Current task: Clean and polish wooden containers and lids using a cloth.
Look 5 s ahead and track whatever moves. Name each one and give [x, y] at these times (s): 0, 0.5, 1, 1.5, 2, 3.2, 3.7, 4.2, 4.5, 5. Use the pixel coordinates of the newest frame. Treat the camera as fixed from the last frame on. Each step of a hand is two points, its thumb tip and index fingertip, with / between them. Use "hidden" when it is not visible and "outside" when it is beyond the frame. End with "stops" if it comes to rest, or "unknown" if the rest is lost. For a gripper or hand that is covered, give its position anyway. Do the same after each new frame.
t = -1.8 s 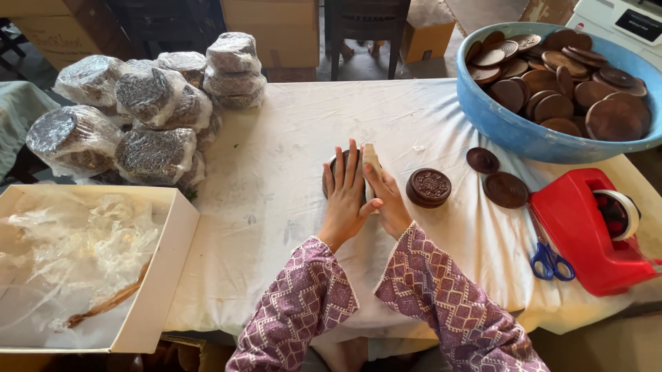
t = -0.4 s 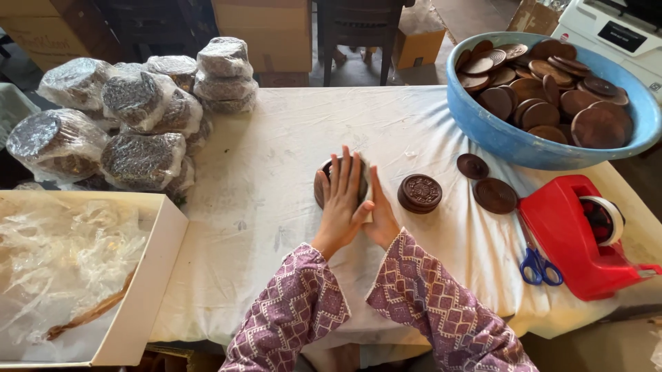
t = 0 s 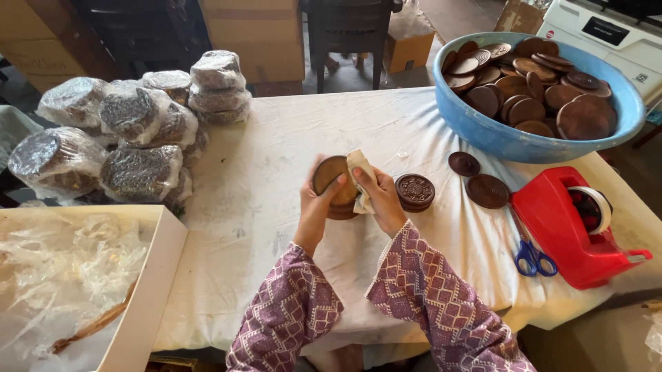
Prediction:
cream polishing cloth: [361, 174] [325, 190] [370, 183] [363, 175] [331, 195] [375, 167] [371, 190] [384, 170] [413, 159] [415, 160]
round wooden coaster with lighter centre: [335, 180] [338, 180] [353, 184] [340, 183] [345, 181] [348, 181] [354, 185] [358, 170] [348, 171] [350, 189]
left hand: [342, 177]/[333, 158] [315, 174]/[348, 165] [379, 210]/[355, 159] [338, 174]/[311, 149] [318, 179]/[351, 166] [348, 181]/[354, 171] [387, 223]/[359, 166] [371, 199]/[350, 155] [361, 190]/[324, 153] [344, 175]/[329, 159]
right hand: [359, 170]/[348, 169] [325, 200]/[333, 160] [378, 173]/[355, 159] [359, 173]/[351, 174] [330, 205]/[332, 165] [367, 169]/[369, 160] [384, 169]/[349, 162] [379, 162]/[374, 169] [417, 145]/[406, 141] [419, 147]/[408, 143]

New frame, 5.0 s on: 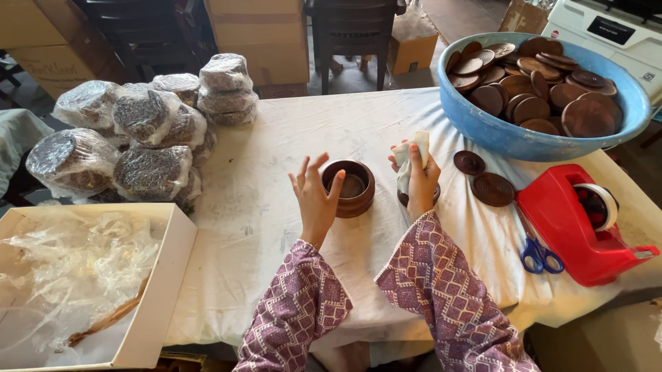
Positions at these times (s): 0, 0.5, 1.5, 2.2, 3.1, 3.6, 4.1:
cream polishing cloth: [411, 158] [455, 147] [379, 171] [383, 184] [360, 173] [377, 175] [376, 168]
dark carved wooden coaster: [415, 188] [415, 188] [367, 174] [363, 181] [363, 178] [363, 177] [353, 182]
left hand: [342, 173]/[327, 158] [424, 208]/[416, 164] [381, 201]/[366, 155] [374, 206]/[370, 163] [344, 175]/[374, 163] [388, 205]/[367, 156] [352, 174]/[359, 162]
right hand: [414, 145]/[404, 142] [461, 139]/[460, 128] [387, 157]/[364, 146] [386, 158]/[360, 161] [360, 172]/[371, 140] [386, 159]/[356, 162] [366, 168]/[367, 167]

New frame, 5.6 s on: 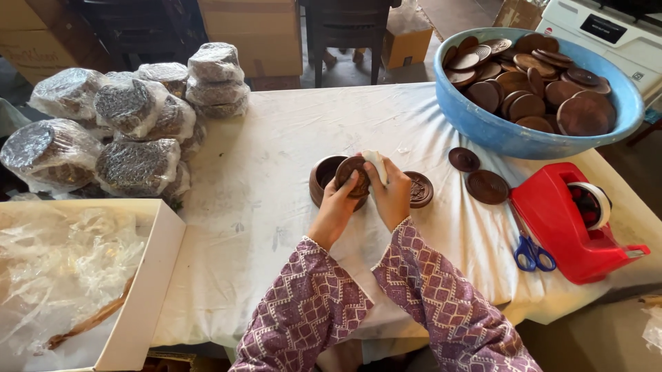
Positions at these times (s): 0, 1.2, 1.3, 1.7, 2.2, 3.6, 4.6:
cream polishing cloth: [375, 164] [364, 184] [366, 185] [380, 172] [377, 185] [375, 177] [367, 172]
dark carved wooden coaster: [352, 176] [344, 166] [346, 167] [370, 181] [354, 173] [359, 177] hidden
left hand: [353, 175]/[360, 163] [357, 177]/[350, 148] [361, 180]/[357, 152] [382, 199]/[375, 162] [369, 187]/[328, 145] [380, 199]/[364, 156] [349, 181]/[371, 168]
right hand: [366, 164]/[371, 154] [363, 167]/[354, 175] [367, 164]/[358, 175] [406, 150]/[359, 150] [375, 160]/[361, 155] [379, 156]/[353, 154] [368, 163]/[376, 133]

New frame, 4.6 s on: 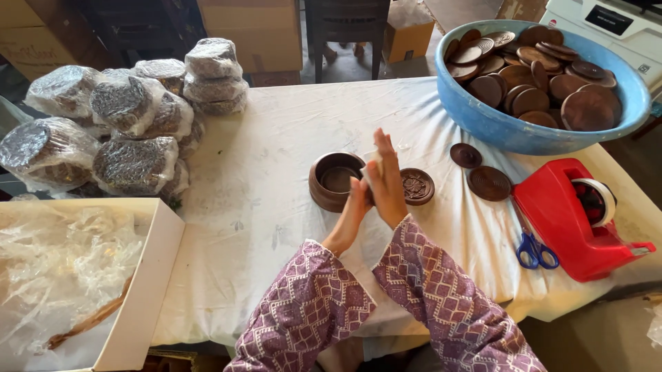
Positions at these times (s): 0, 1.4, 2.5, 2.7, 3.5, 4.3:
cream polishing cloth: [369, 172] hidden [377, 164] [382, 170] [376, 176] [380, 181]
dark carved wooden coaster: hidden [343, 170] [358, 164] [357, 166] [361, 175] [370, 176]
left hand: [351, 180]/[373, 167] [335, 166]/[338, 158] [383, 199]/[366, 155] [370, 180]/[355, 148] [390, 208]/[367, 155] [375, 186]/[371, 161]
right hand: [371, 162]/[378, 130] [369, 164]/[369, 149] [375, 157]/[366, 150] [376, 156]/[371, 147] [390, 159]/[356, 149] [385, 153]/[365, 147]

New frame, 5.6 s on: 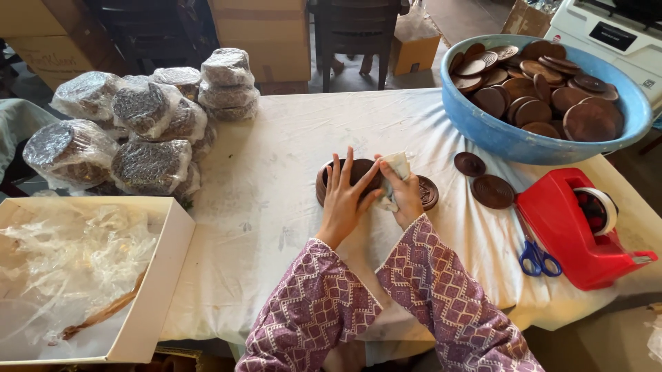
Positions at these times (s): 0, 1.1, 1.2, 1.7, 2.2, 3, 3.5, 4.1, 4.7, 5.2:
cream polishing cloth: [394, 174] [406, 168] [402, 177] [404, 173] [359, 197] [342, 181] [352, 171] [355, 169] [355, 170] [346, 174]
dark carved wooden coaster: [363, 177] [350, 185] stops
brown carved wooden coaster: [424, 191] hidden hidden hidden [373, 172] [361, 169] [360, 177] [360, 179] [350, 177] [349, 174]
left hand: [380, 194]/[377, 164] [347, 170]/[347, 173] [347, 171]/[347, 172] [349, 170]/[350, 174] [347, 169]/[365, 156] [335, 169]/[354, 167] [335, 172]/[360, 164] [340, 170]/[363, 163] [331, 166]/[351, 153] [323, 167]/[347, 153]
right hand: [384, 164]/[376, 159] [389, 176]/[408, 165] [386, 191]/[404, 176] [399, 185]/[406, 170] [349, 192]/[358, 168] [345, 191]/[348, 172] [366, 183]/[354, 168] [370, 181]/[356, 166] [368, 182]/[356, 162] [361, 189]/[347, 173]

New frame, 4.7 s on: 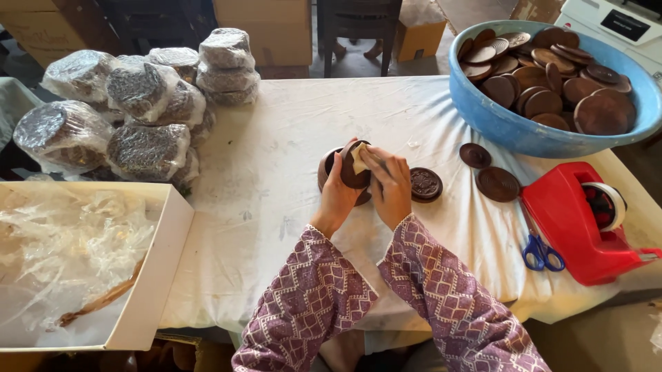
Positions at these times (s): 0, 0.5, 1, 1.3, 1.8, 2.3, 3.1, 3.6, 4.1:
cream polishing cloth: [360, 158] [351, 162] [374, 197] [381, 186] [389, 184] [388, 162] [386, 179] [384, 175] [367, 159]
brown carved wooden coaster: [355, 165] [354, 162] [364, 164] [350, 156] [368, 167] [354, 160] [373, 160] [363, 163] [358, 172]
left hand: [336, 154]/[356, 140] [328, 155]/[352, 141] [386, 183]/[365, 140] [368, 170]/[339, 130] [381, 178]/[348, 132] [338, 152]/[347, 139] [399, 199]/[386, 150] [370, 169]/[369, 153] [346, 156]/[370, 153]
right hand: [373, 170]/[362, 150] [366, 178]/[352, 161] [376, 171]/[368, 159] [381, 164]/[371, 163] [386, 154]/[377, 152] [383, 163]/[386, 148] [400, 148]/[371, 145] [385, 153]/[376, 153] [367, 168]/[375, 141]

